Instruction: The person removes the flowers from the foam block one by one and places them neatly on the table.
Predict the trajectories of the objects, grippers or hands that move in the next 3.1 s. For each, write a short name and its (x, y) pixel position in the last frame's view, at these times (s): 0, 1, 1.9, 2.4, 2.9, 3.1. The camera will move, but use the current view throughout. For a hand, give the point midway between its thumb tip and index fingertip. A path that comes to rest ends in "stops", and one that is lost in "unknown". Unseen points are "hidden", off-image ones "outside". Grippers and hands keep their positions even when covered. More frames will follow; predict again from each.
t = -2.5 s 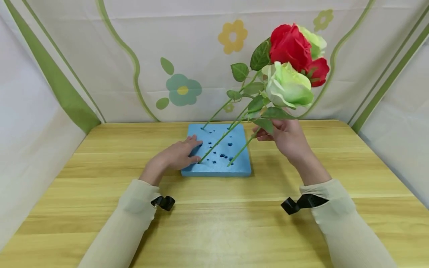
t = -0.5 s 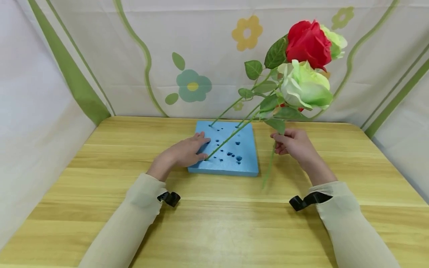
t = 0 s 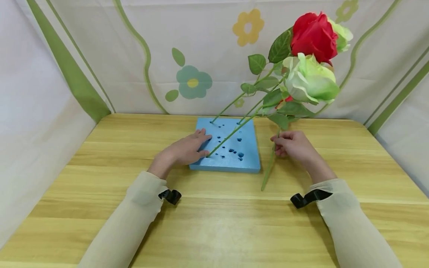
red artificial rose: (278, 136) (276, 150) stops
right hand: (274, 141) (276, 153) (277, 151) (273, 137) (247, 126) (240, 126)

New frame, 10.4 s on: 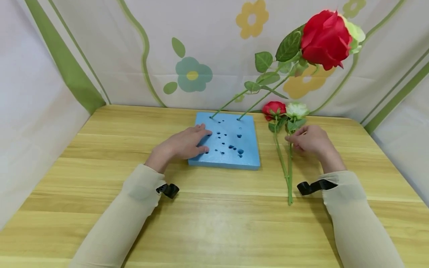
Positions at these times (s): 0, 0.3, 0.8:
right hand: (289, 139) (274, 138) (269, 122)

